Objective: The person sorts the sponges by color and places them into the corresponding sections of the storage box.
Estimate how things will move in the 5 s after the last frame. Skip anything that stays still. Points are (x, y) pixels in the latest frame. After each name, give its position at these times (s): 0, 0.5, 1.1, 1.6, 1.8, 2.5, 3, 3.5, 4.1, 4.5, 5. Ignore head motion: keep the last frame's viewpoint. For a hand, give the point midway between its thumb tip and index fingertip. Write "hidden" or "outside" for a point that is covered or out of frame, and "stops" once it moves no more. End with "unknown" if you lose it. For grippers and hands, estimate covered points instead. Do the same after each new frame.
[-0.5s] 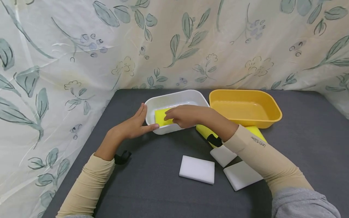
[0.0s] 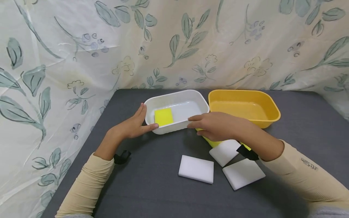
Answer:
darker yellow sponge: (210, 139) (210, 139) (210, 135) (207, 136) (206, 137) (208, 134) (206, 133) (203, 127) (202, 124) (199, 125) (197, 123)
right hand: (195, 132) (205, 136) (205, 138) (205, 137) (204, 137) (205, 132) (201, 127) (198, 123) (197, 124) (196, 127) (195, 127)

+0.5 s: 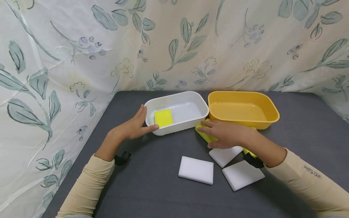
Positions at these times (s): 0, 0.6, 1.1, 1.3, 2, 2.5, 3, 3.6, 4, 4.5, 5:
darker yellow sponge: (208, 133) (209, 139) (206, 141) (205, 141) (206, 140) (204, 138) (200, 132) (200, 129) (198, 130) (195, 128) (193, 127)
right hand: (205, 139) (204, 140) (204, 139) (204, 140) (204, 136) (200, 131) (198, 126) (197, 127) stops

